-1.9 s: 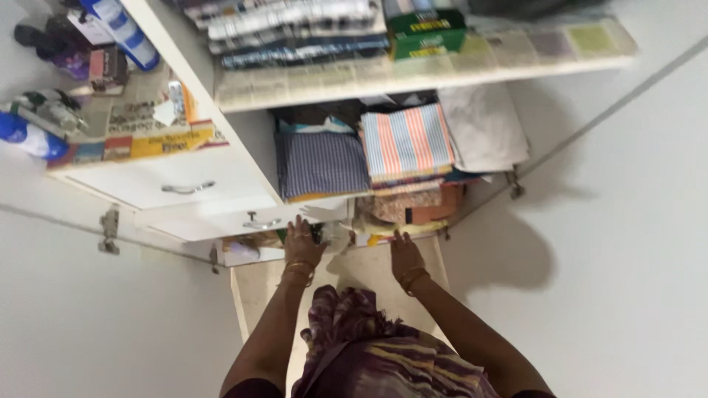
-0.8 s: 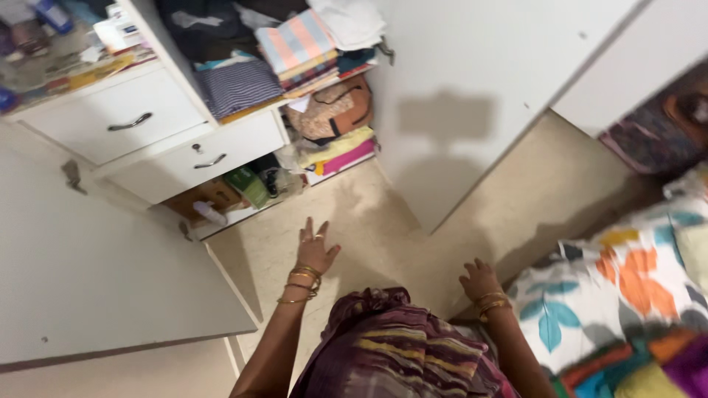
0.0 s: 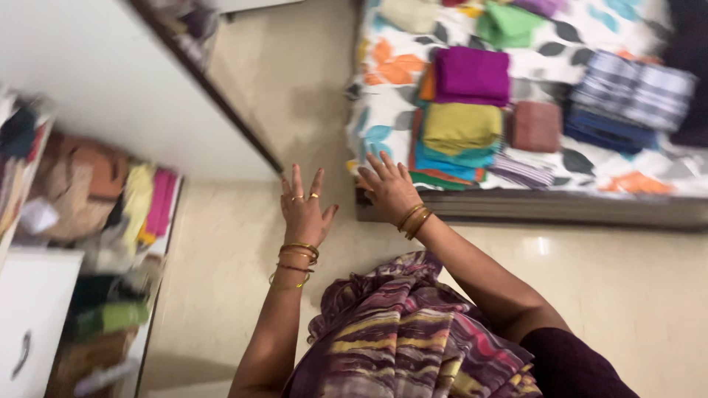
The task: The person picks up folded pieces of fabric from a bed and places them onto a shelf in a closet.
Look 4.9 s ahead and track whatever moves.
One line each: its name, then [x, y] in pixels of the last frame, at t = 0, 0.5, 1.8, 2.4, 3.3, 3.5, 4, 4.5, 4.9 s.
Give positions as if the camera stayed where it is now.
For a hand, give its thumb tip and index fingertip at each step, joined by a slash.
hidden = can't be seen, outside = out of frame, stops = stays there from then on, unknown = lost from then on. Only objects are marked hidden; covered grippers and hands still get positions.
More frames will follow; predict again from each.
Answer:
grey and white plaid folded cloth: [634, 91] [634, 91] [634, 91] [590, 68] [671, 56] [620, 77] [437, 175] [294, 282] [200, 297]
left hand: [336, 208]/[320, 169] [477, 183]/[480, 144] [527, 98]/[532, 72] [540, 73]/[515, 80] [596, 83]/[596, 60] [554, 110]/[552, 84] [403, 217]/[396, 198] [283, 327]/[281, 312] [206, 339]/[189, 325]
right hand: [370, 193]/[361, 167] [503, 181]/[503, 155] [586, 113]/[600, 93] [620, 99]/[638, 97] outside/[703, 76] [664, 90]/[643, 86] [469, 144]/[454, 143] [325, 227]/[314, 226] [253, 243]/[234, 239]

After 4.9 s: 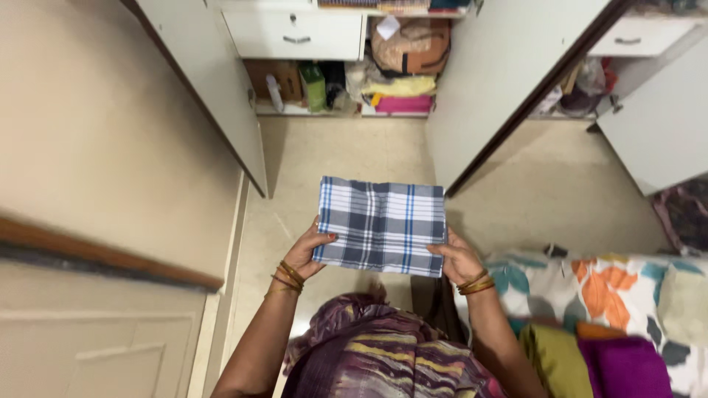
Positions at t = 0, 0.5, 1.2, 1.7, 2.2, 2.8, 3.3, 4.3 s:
grey and white plaid folded cloth: [381, 227] [373, 153] [326, 39] outside outside outside outside outside
left hand: [333, 236]/[338, 211] [334, 171]/[335, 157] [293, 70]/[290, 54] [290, 1]/outside outside outside outside [330, 58]/[320, 25]
right hand: [430, 249]/[425, 225] [414, 175]/[414, 156] [367, 85]/[381, 49] [363, 6]/outside outside outside [341, 12]/outside [336, 68]/[341, 37]

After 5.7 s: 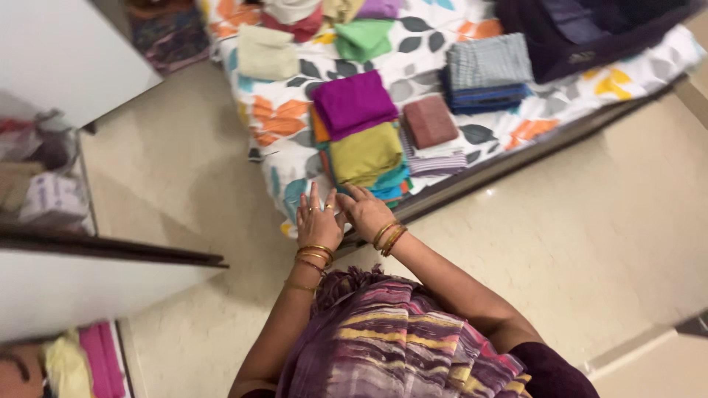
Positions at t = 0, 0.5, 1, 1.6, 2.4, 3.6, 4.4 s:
teal and white checked folded cloth: [489, 62] [489, 62] [489, 62] [489, 62] [463, 77] [484, 57] [479, 145]
left hand: [343, 216]/[332, 190] [397, 176]/[396, 150] [412, 132]/[417, 108] [433, 107]/[435, 90] [471, 105]/[455, 105] [428, 93]/[451, 77] [470, 166]/[449, 163]
right hand: [347, 217]/[340, 193] [401, 180]/[401, 160] [416, 141]/[418, 114] [435, 118]/[437, 91] [488, 94]/[505, 80] [530, 59]/[521, 56] [520, 107]/[501, 109]

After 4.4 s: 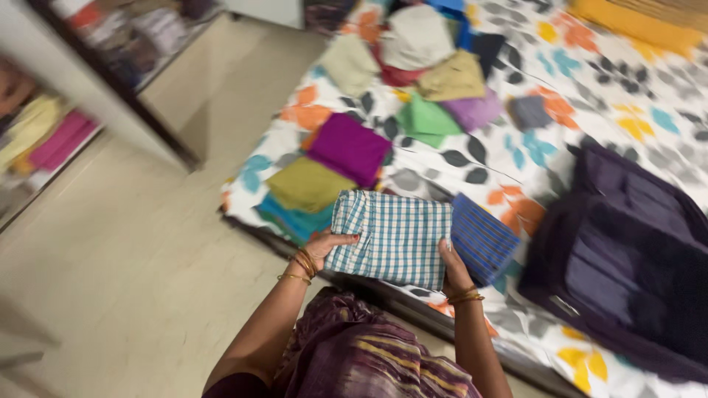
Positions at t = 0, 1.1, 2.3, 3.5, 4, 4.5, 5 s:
teal and white checked folded cloth: [391, 238] outside outside outside outside outside outside
left hand: [358, 239]/[356, 226] outside/[19, 271] outside outside outside outside outside
right hand: [440, 242]/[433, 232] [83, 207]/[94, 201] outside outside outside outside outside

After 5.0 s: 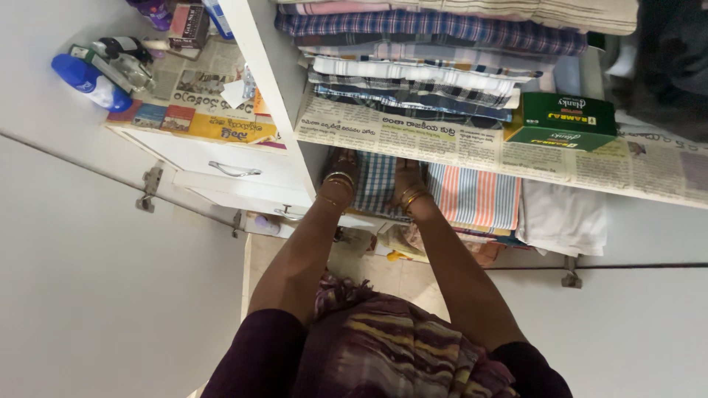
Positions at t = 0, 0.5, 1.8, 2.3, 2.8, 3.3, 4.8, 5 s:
teal and white checked folded cloth: [376, 184] [380, 184] [379, 237] hidden hidden hidden hidden hidden
left hand: [348, 178]/[354, 152] [347, 189]/[348, 163] outside outside outside outside outside outside
right hand: [387, 209]/[403, 148] [405, 210]/[403, 185] outside outside outside outside outside outside

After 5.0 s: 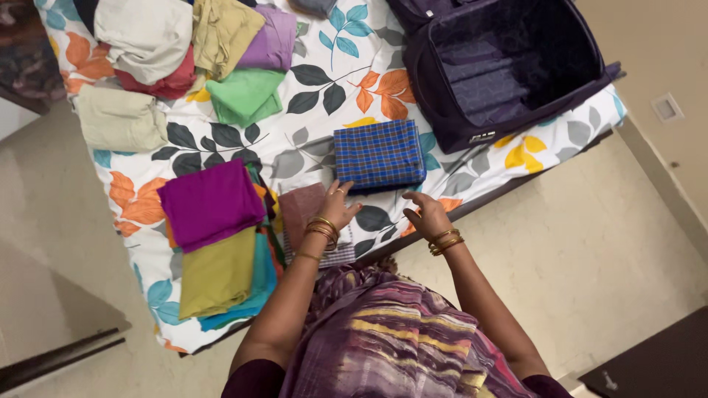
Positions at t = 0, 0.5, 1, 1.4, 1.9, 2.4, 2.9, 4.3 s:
blue and brown checked folded cloth: [378, 154] [380, 157] [381, 175] [386, 184] [441, 200] [416, 243] [325, 375] outside
left hand: [362, 205]/[352, 180] [363, 191]/[343, 198] [355, 205]/[345, 213] [332, 220]/[354, 200] [388, 210]/[402, 203] [393, 293]/[371, 265] outside outside
right hand: [405, 212]/[406, 196] [424, 171]/[433, 166] [416, 173]/[418, 178] [427, 182]/[424, 181] [499, 208]/[483, 194] [468, 239]/[452, 222] [366, 365]/[341, 337] outside

